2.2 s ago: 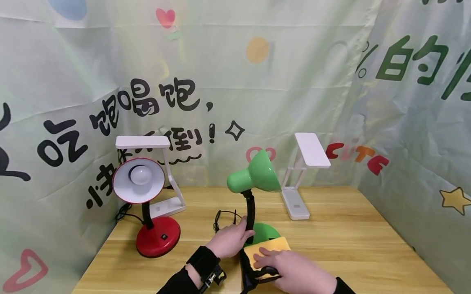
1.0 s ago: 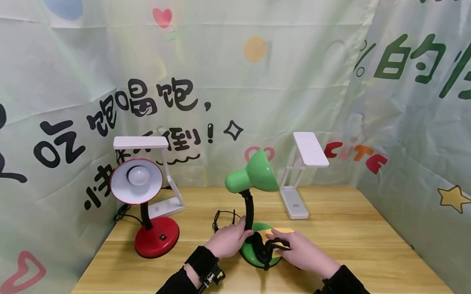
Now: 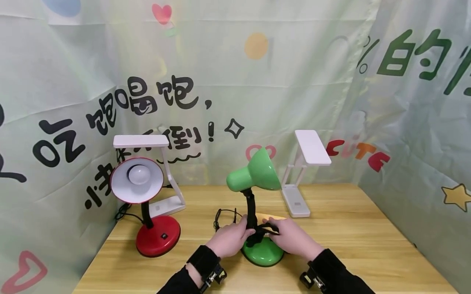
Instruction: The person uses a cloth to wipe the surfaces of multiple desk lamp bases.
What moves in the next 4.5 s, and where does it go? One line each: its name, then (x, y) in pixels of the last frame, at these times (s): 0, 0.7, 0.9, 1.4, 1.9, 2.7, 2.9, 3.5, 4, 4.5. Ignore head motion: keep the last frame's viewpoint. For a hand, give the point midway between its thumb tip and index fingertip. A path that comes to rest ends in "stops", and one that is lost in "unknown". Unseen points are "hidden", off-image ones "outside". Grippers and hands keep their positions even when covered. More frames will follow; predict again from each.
yellow cloth with black trim: (265, 224) (262, 251) (257, 248) (264, 249) (269, 233) (270, 228) (272, 235) (265, 249) (261, 248) (273, 241)
right hand: (273, 229) (270, 269) (261, 267) (275, 265) (277, 237) (279, 235) (282, 249) (276, 272) (271, 269) (284, 249)

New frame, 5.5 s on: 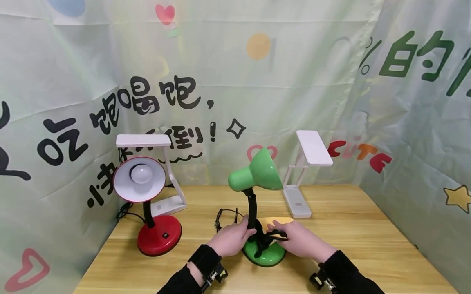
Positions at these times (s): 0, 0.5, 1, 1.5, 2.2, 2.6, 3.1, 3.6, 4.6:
yellow cloth with black trim: (270, 227) (271, 248) (258, 246) (271, 250) (265, 224) (267, 223) (272, 229) (268, 248) (271, 244)
right hand: (281, 233) (284, 267) (269, 268) (285, 263) (276, 225) (270, 225) (283, 238) (280, 271) (283, 261)

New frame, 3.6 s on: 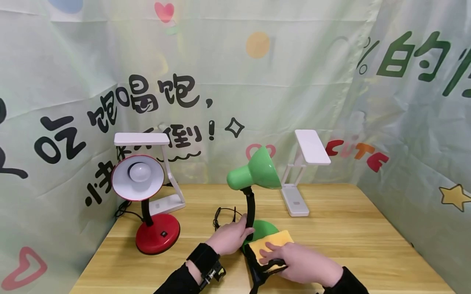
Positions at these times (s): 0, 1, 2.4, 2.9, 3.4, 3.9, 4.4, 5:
yellow cloth with black trim: (266, 247) (270, 242) (268, 225) (263, 244) (255, 247) (278, 235) (262, 221) (261, 217)
right hand: (278, 269) (281, 259) (279, 232) (275, 264) (263, 268) (288, 232) (265, 213) (267, 217)

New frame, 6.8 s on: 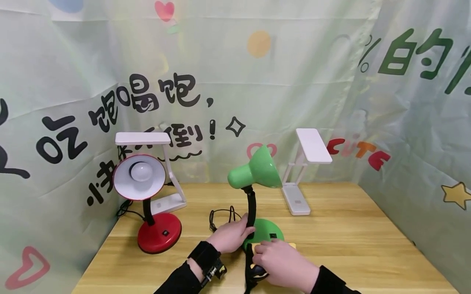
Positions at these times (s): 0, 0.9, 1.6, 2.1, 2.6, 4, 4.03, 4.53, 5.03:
yellow cloth with black trim: (256, 261) (269, 219) (266, 215) (287, 244) (261, 264) (270, 216) (268, 216) (259, 217) (280, 224)
right hand: (270, 268) (277, 213) (271, 212) (291, 240) (267, 267) (280, 214) (278, 213) (259, 217) (287, 218)

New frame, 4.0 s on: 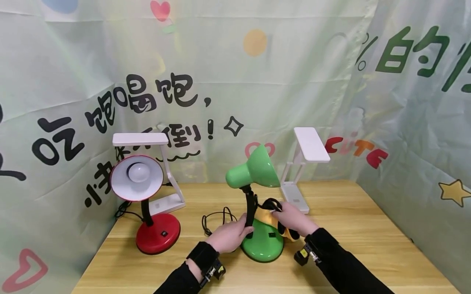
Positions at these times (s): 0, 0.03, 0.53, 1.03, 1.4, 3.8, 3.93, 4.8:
yellow cloth with black trim: (269, 216) (267, 215) (258, 217) (279, 223) (281, 250) hidden hidden (363, 224)
green desk lamp: (250, 201) (250, 201) (251, 201) (250, 200) (250, 201) (249, 202) (249, 201) (253, 170)
left hand: (260, 224) (260, 224) (261, 223) (259, 221) (261, 224) (264, 263) (263, 264) (267, 219)
right hand: (279, 213) (277, 212) (258, 217) (285, 217) (286, 248) unknown

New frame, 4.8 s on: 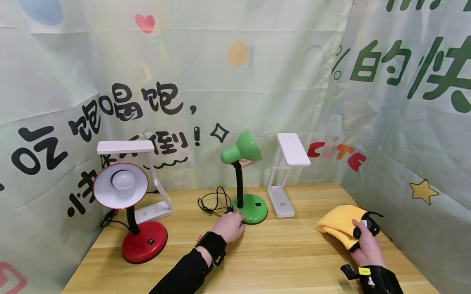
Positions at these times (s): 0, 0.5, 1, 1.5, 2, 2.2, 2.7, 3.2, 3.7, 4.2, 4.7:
white folding desk lamp: (155, 178) (155, 178) (155, 178) (155, 178) (155, 178) (155, 178) (155, 178) (157, 178) (184, 176) (203, 187) (210, 191)
left hand: (253, 223) (255, 210) (254, 209) (228, 205) (189, 214) (176, 211) (169, 199) (175, 195) (201, 196) (223, 203) (225, 208)

